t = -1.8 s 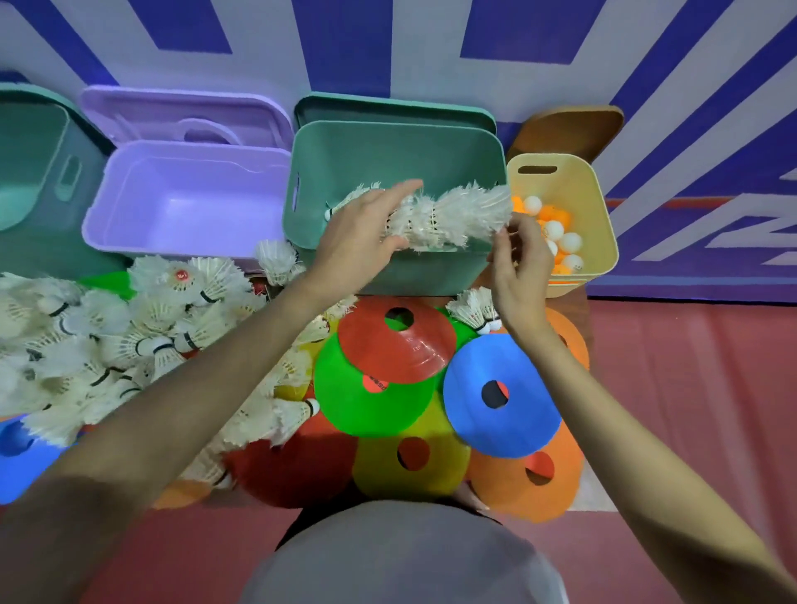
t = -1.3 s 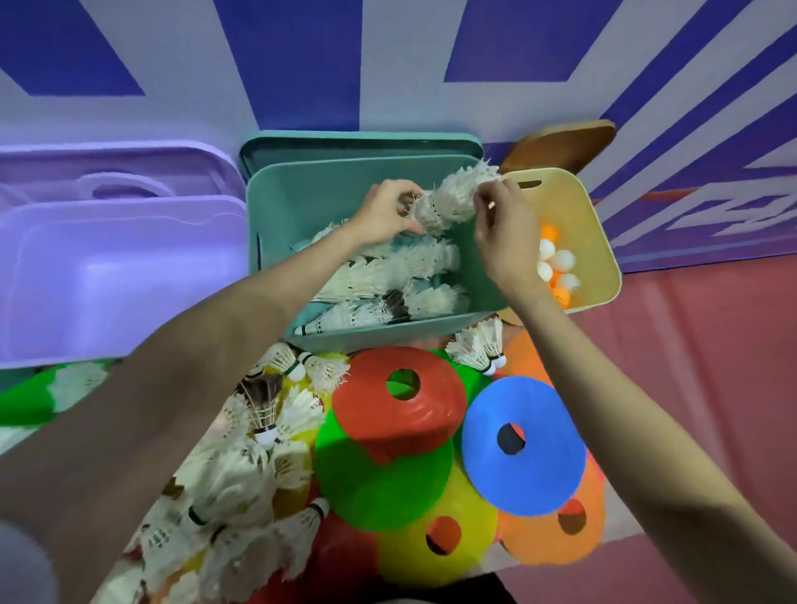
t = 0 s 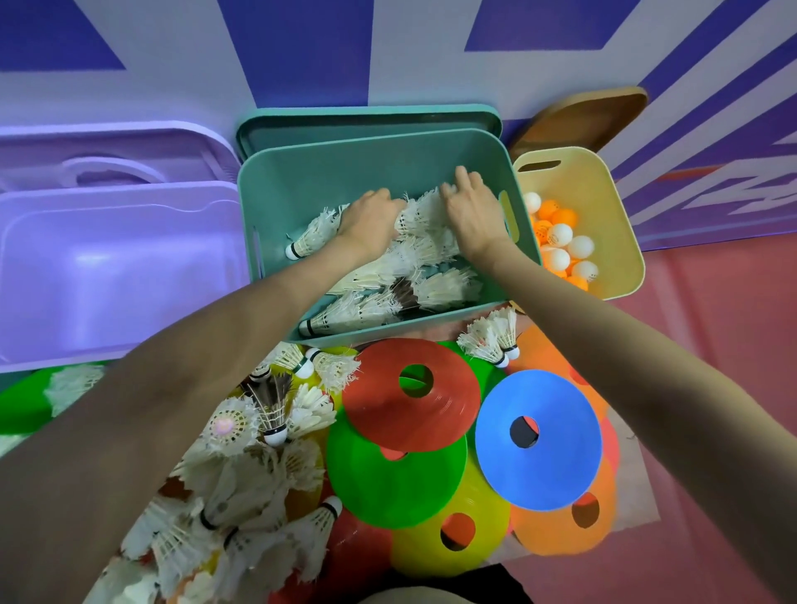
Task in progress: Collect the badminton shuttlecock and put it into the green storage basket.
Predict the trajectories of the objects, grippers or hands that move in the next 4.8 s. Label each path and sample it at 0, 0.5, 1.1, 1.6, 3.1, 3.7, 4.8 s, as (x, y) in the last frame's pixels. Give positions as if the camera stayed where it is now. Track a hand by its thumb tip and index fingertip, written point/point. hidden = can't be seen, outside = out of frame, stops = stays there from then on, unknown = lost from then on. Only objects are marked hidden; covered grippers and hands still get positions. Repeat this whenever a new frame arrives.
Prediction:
stack of white shuttlecocks: (489, 338) (489, 338) (489, 338) (486, 338) (306, 495) (145, 567) (164, 535)
white shuttlecock: hidden hidden hidden hidden hidden (271, 562) (313, 473)
left hand: (390, 230)/(395, 208) (396, 227)/(398, 200) (498, 372)/(504, 357) (492, 350)/(475, 334) (324, 570)/(267, 525) outside outside/(99, 592)
right hand: (468, 211)/(452, 186) (457, 228)/(451, 204) (557, 367)/(543, 334) (512, 345)/(495, 308) (364, 554)/(326, 563) (273, 565)/(247, 542) (332, 457)/(331, 478)

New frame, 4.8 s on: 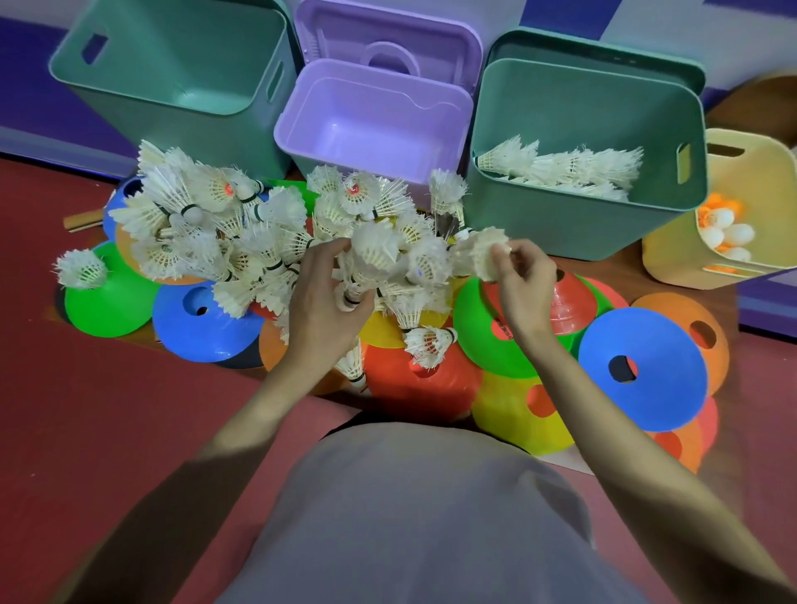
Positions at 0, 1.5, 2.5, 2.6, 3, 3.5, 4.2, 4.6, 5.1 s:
stack of white shuttlecocks: (370, 258) (477, 272) (477, 271) (480, 274) (482, 271) (479, 247) (469, 259) (549, 218) (649, 141)
white shuttlecock: hidden (536, 274) (562, 241) (547, 238) (511, 255) hidden hidden hidden hidden
white shuttlecock: (430, 345) (430, 345) (430, 345) (430, 345) (430, 345) (430, 345) (477, 321) (671, 173) (684, 131)
left hand: (371, 290)/(348, 246) (462, 306)/(474, 222) (451, 301)/(485, 230) (460, 303)/(482, 218) (463, 306)/(443, 205) (453, 291)/(457, 225) (443, 299)/(447, 232) (510, 257)/(534, 186) (577, 183)/(608, 101)
right hand: (497, 248)/(492, 260) (558, 262)/(565, 278) (587, 236)/(576, 250) (572, 232)/(563, 246) (525, 256)/(532, 280) (541, 256)/(525, 261) (496, 316)/(502, 328) (696, 186)/(713, 180) (710, 131)/(699, 127)

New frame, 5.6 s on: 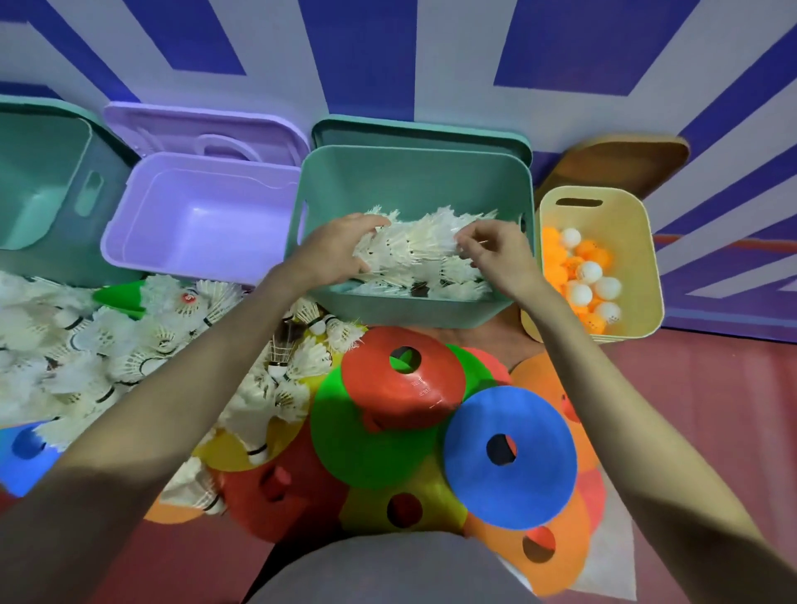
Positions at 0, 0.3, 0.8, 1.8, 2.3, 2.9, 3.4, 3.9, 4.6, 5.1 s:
stack of white shuttlecocks: (411, 245) (397, 268) (395, 271) hidden hidden hidden hidden hidden hidden hidden
stack of white shuttlecocks: hidden hidden hidden hidden (206, 413) (178, 385) (160, 382) (155, 367) (130, 351) (141, 351)
white shuttlecock: hidden hidden hidden hidden (247, 344) (247, 344) (237, 336) (165, 351) hidden hidden
white shuttlecock: hidden hidden hidden hidden hidden hidden hidden hidden (198, 357) (147, 337)
left hand: (368, 270)/(385, 219) (351, 276)/(383, 247) (357, 286)/(377, 266) (232, 357)/(246, 337) (183, 440)/(187, 410) (171, 412)/(163, 377) (148, 409)/(135, 377) (161, 391)/(147, 357) (127, 382)/(105, 355) (137, 381)/(118, 351)
right hand: (461, 240)/(453, 247) (431, 280)/(436, 266) (437, 272)/(420, 272) (333, 354)/(322, 337) (233, 415)/(254, 395) (211, 381)/(214, 377) (237, 355)/(245, 355) (164, 379)/(166, 375) (213, 353)/(222, 357) (171, 345)/(174, 350)

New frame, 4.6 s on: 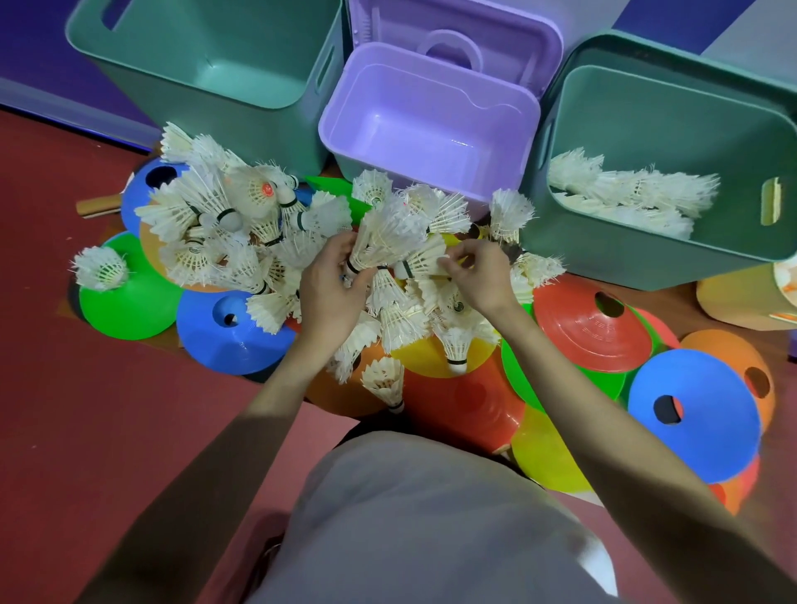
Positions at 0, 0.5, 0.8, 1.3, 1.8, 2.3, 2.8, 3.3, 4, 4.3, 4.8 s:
stack of white shuttlecocks: (384, 237) (393, 238) (415, 257) (389, 220) (369, 214) (408, 220) (543, 213) (712, 171) (714, 216) (681, 228) (667, 235)
white shuttlecock: (422, 259) (451, 218) (437, 249) hidden hidden hidden hidden hidden hidden hidden hidden
white shuttlecock with red tip: (412, 207) (412, 207) (412, 207) (436, 209) (433, 184) (478, 205) (597, 213) hidden hidden hidden hidden
left hand: (374, 267)/(357, 235) (383, 268)/(370, 234) (410, 288)/(399, 235) (378, 255)/(361, 215) (355, 249)/(335, 206) (393, 249)/(380, 206) (511, 239)/(507, 184) (679, 199)/(689, 142) (663, 240)/(685, 214) (655, 252)/(662, 228) (651, 235)/(651, 229)
right hand: (441, 258)/(446, 264) (476, 232)/(473, 238) (456, 258)/(453, 260) (453, 212)/(455, 197) (457, 172)/(459, 182) (497, 204)/(500, 213) (625, 220)/(627, 210) (787, 203)/(786, 195) (792, 220)/(783, 215) (769, 226)/(776, 193) (744, 229)/(740, 231)

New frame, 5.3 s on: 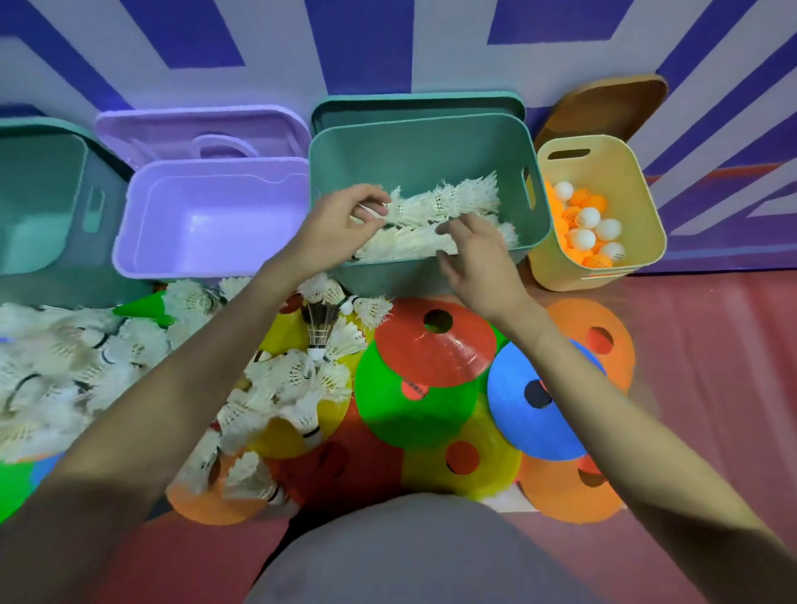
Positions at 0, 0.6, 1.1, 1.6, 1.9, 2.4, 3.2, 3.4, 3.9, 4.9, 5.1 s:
stack of white shuttlecocks: hidden hidden (244, 434) (258, 418) (176, 419) (179, 442) (194, 458) (175, 453) (168, 457) (191, 441) (162, 403)
white shuttlecock: hidden hidden hidden hidden (272, 410) (250, 423) (197, 453) hidden hidden hidden hidden
white shuttlecock: (253, 479) (253, 479) (253, 479) (253, 479) (253, 479) (253, 479) (253, 479) (253, 479) (255, 480) (207, 409) hidden
left hand: (379, 219)/(388, 203) (249, 389)/(252, 368) (253, 445)/(253, 418) (275, 429)/(266, 401) (191, 436)/(171, 413) (192, 470)/(163, 442) (210, 479)/(184, 436) (194, 484)/(160, 447) (185, 486)/(142, 451) (219, 466)/(184, 419) (188, 444)/(137, 413)
right hand: (442, 255)/(440, 234) (311, 419)/(293, 387) (299, 424)/(286, 399) (273, 418)/(267, 418) (273, 417)/(260, 409) (257, 415)/(259, 408) (207, 441)/(202, 448) (211, 420)/(207, 431) (263, 488)/(253, 485) (215, 424)/(216, 426) (192, 398)/(183, 384)

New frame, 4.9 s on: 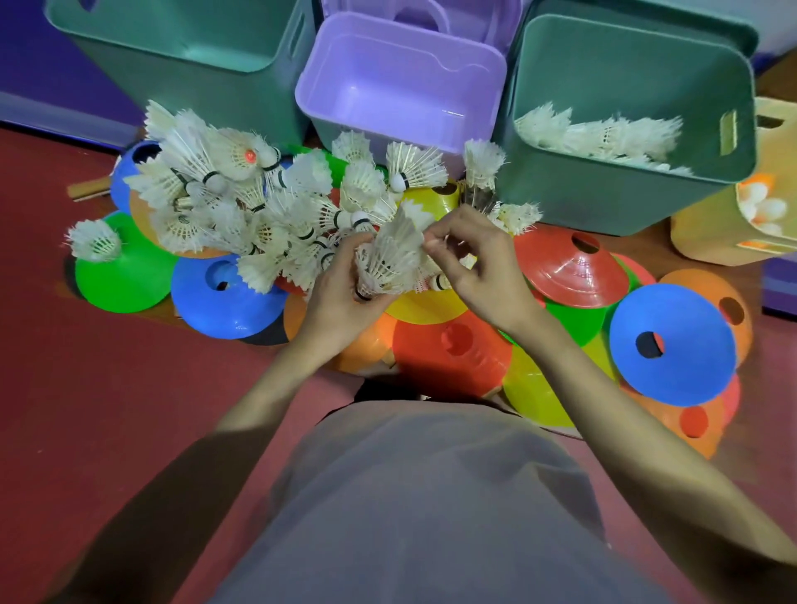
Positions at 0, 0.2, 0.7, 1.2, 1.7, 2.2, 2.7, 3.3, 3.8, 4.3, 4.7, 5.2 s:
stack of white shuttlecocks: (390, 255) (362, 218) (334, 214) (343, 201) (381, 186) (387, 180) (384, 182) (417, 196) (505, 194) (634, 89) (627, 93) (583, 135)
white shuttlecock: hidden hidden (396, 250) (427, 189) (420, 174) hidden hidden hidden hidden hidden hidden hidden
white shuttlecock: hidden hidden hidden (436, 244) (436, 244) (436, 244) (443, 252) (516, 186) (556, 170) hidden hidden hidden
left hand: (402, 289)/(376, 239) (370, 265)/(339, 219) (343, 255)/(312, 208) (343, 241)/(321, 193) (359, 228)/(354, 178) (374, 234)/(363, 183) (373, 234)/(361, 184) (395, 243)/(387, 194) (468, 232)/(476, 183) (576, 136)/(589, 77) (579, 130)/(588, 81) (536, 159)/(550, 118)
right hand: (429, 240)/(424, 244) (420, 207)/(413, 194) (383, 256)/(386, 233) (452, 196)/(444, 207) (442, 175)/(435, 182) (463, 151)/(442, 173) (454, 251)/(473, 250) (539, 194)/(533, 206) (564, 175)/(571, 186) (712, 93)/(700, 89) (677, 98)/(673, 111) (623, 150)/(630, 130)

